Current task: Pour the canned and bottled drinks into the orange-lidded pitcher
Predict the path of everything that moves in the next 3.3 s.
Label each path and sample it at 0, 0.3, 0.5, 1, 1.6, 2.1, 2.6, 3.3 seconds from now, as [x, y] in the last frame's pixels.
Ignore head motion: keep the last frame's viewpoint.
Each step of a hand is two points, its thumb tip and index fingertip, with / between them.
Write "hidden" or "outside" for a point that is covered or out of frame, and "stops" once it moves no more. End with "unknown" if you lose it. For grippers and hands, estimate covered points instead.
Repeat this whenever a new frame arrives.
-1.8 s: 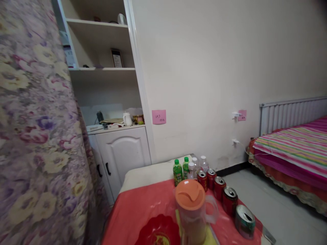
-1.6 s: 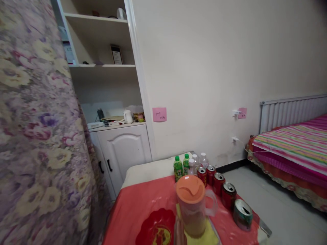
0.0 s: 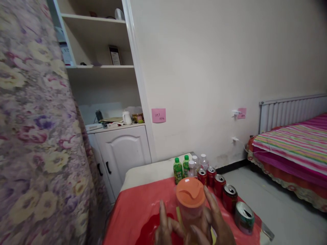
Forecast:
right hand: [195, 220]/[201, 191] [195, 221]/[202, 186] [197, 221]/[204, 185] [196, 220]/[201, 186] [197, 217]/[200, 181] [211, 206]/[212, 188] [200, 205]/[204, 183] [199, 205]/[201, 184]

